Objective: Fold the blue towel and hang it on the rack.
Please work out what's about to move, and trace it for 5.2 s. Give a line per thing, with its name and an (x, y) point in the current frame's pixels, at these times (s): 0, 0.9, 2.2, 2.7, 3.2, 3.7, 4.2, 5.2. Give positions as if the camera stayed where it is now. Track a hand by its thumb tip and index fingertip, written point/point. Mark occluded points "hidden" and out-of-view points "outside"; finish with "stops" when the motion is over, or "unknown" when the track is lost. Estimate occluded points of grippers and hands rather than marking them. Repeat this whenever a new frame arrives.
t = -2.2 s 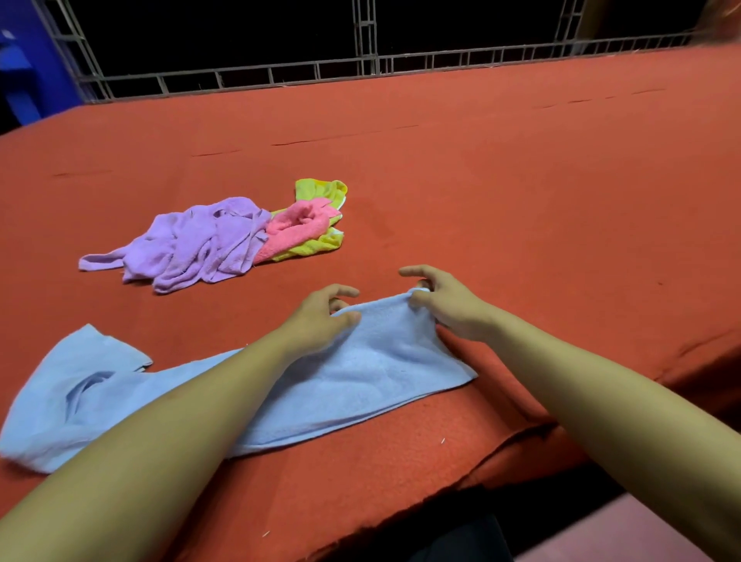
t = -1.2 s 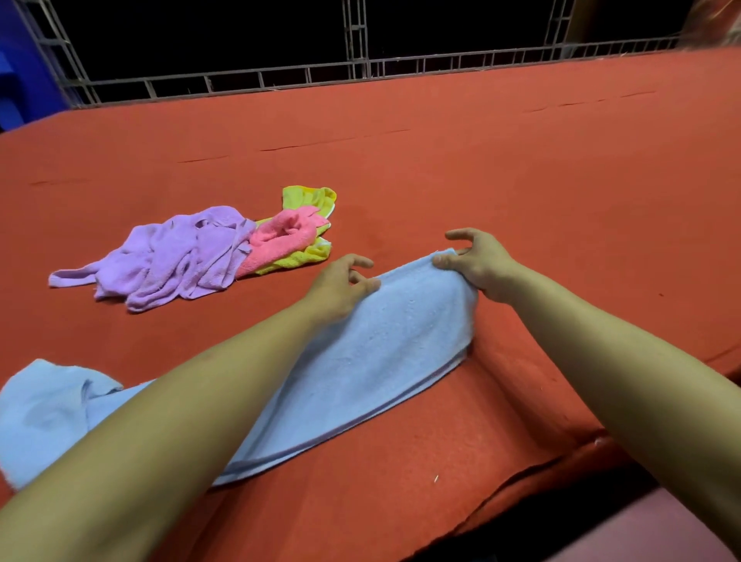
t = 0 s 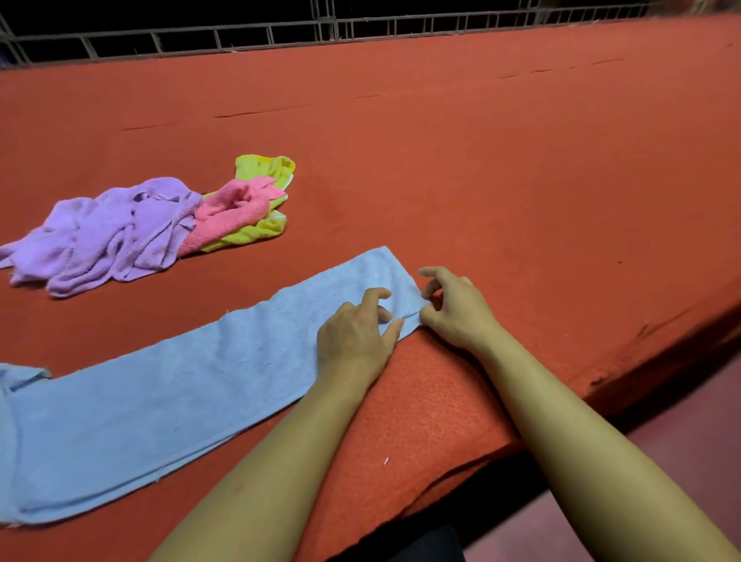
light blue towel: (197, 382) (205, 378) (333, 360) (325, 356) (236, 331) (267, 368) (185, 378) (60, 449)
left hand: (397, 316)/(385, 291) (385, 310)/(379, 294) (419, 266)/(415, 254) (409, 241)/(407, 227) (429, 258)/(422, 238) (239, 320)/(240, 297) outside outside
right hand: (429, 309)/(418, 272) (448, 286)/(446, 265) (457, 315)/(465, 281) (448, 320)/(462, 277) (478, 323)/(498, 281) (332, 337)/(335, 309) (47, 398)/(60, 362) outside

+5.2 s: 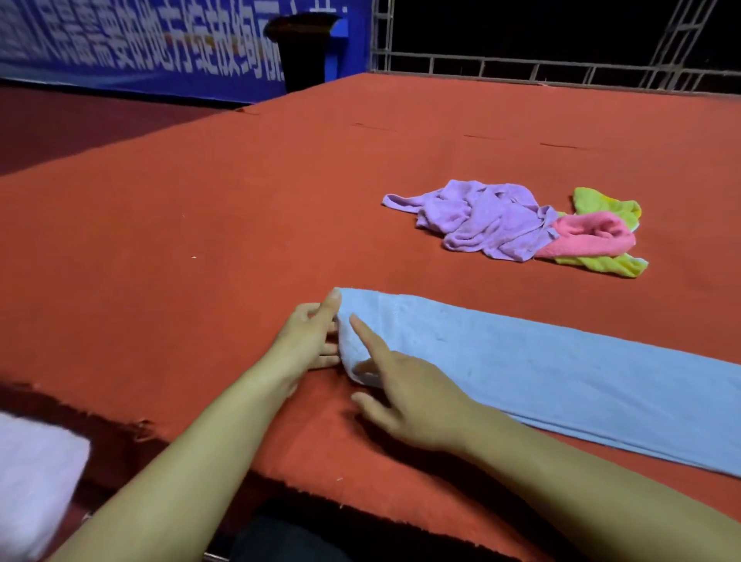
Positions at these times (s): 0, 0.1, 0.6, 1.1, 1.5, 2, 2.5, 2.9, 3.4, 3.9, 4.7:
light blue towel: (544, 371) (542, 370) (542, 372) (534, 373) (537, 360) (543, 348) (544, 378) (552, 379) (544, 378) (545, 382) (573, 372)
left hand: (337, 291)/(340, 311) (348, 303)/(335, 314) (319, 352)/(305, 315) (300, 358)/(294, 315) (339, 285)/(331, 273) (342, 287)/(337, 266) (323, 373)/(327, 341) (312, 343)/(324, 321) (304, 372)/(313, 340) (296, 369)/(305, 341) (579, 439)/(589, 407)
right hand: (355, 396)/(352, 313) (366, 375)/(356, 303) (388, 356)/(369, 335) (379, 354)/(369, 326) (396, 291)/(392, 276) (397, 290)/(396, 269) (376, 377)/(369, 348) (380, 363)/(369, 335) (373, 385)/(363, 350) (385, 383)/(367, 345) (683, 463)/(668, 416)

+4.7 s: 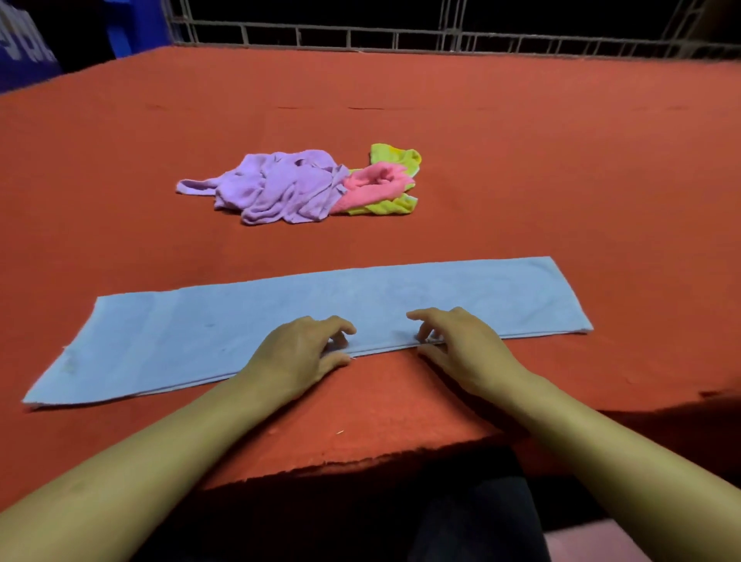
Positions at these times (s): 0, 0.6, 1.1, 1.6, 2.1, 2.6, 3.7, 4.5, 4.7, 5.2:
light blue towel: (342, 304) (353, 309) (328, 297) (371, 276) (394, 273) (410, 323) (368, 316) (336, 329) (373, 315) (317, 301)
left hand: (349, 355)/(353, 328) (347, 356)/(352, 334) (466, 292)/(469, 283) (528, 261)/(526, 250) (546, 269)/(548, 255) (482, 272)/(480, 254) (479, 339)/(489, 315) (260, 332)/(273, 315) (161, 327)/(170, 300) (153, 305)/(162, 280)
right hand: (418, 345)/(405, 314) (432, 347)/(413, 323) (565, 306)/(575, 286) (575, 317)/(594, 291) (588, 332)/(602, 304) (549, 270)/(538, 251) (609, 341)/(594, 309) (384, 316)/(366, 297) (287, 305)/(275, 287) (194, 305)/(189, 273)

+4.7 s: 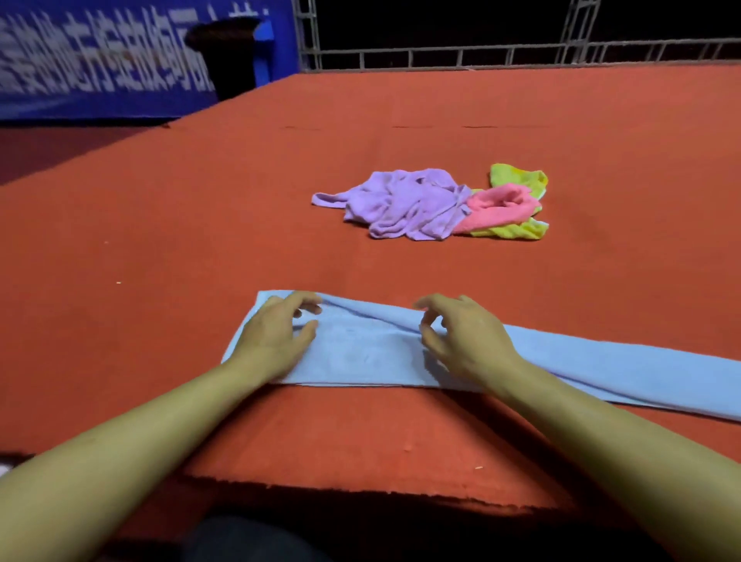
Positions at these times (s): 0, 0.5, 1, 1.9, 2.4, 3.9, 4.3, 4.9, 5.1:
light blue towel: (515, 348) (445, 321) (435, 328) (429, 369) (446, 369) (536, 381) (567, 386) (621, 397) (621, 397)
left hand: (308, 327)/(318, 304) (298, 304)/(305, 283) (248, 303)/(256, 280) (225, 374)/(225, 348) (375, 381)/(384, 356) (379, 384)/(383, 365) (386, 390)/(388, 371) (483, 347)/(476, 317) (453, 370)/(444, 329)
right hand: (425, 323)/(414, 304) (333, 310)/(331, 280) (344, 304)/(330, 276) (335, 381)/(321, 363) (474, 365)/(465, 334) (583, 392)/(568, 348) (622, 398)/(601, 356) (504, 353)/(488, 330) (506, 370)/(500, 331)

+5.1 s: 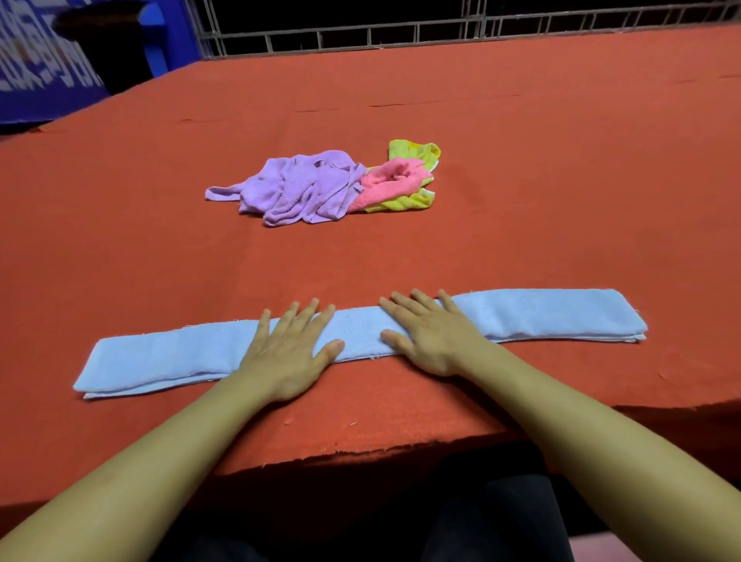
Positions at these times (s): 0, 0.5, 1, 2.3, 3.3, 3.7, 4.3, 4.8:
light blue towel: (361, 333) (361, 333) (486, 302) (478, 304) (418, 318) (310, 336) (168, 353) (229, 350)
left hand: (337, 341)/(331, 304) (429, 320)/(425, 292) (526, 312)/(526, 288) (667, 248)/(633, 237) (562, 245)/(557, 199) (400, 249)/(387, 202) (140, 342)/(113, 313) (129, 346)/(134, 310)
right hand: (386, 332)/(383, 297) (549, 289)/(545, 268) (595, 284)/(604, 284) (627, 232)/(612, 237) (572, 218)/(569, 184) (407, 215)/(398, 179) (144, 311)/(135, 275) (184, 321)/(177, 289)

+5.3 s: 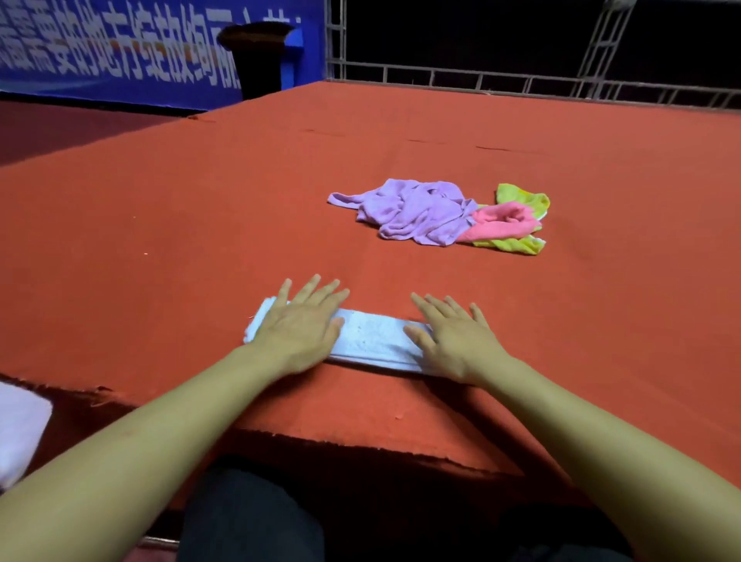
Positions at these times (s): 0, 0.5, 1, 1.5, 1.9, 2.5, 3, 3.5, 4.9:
light blue towel: (376, 340) (376, 340) (376, 340) (376, 340) (376, 340) (399, 333) (441, 325) (196, 314) hidden
left hand: (339, 313)/(344, 283) (411, 348)/(413, 317) (352, 319)/(348, 291) (337, 325)/(332, 303) (478, 342)/(480, 313) (501, 335)/(489, 311) (439, 265)/(447, 228) (3, 59)/outside unknown
right hand: (408, 327)/(412, 293) (452, 349)/(452, 319) (437, 340)/(433, 303) (422, 344)/(417, 313) (520, 343)/(505, 312) (522, 344)/(517, 312) (445, 253)/(430, 229) (77, 56)/outside unknown

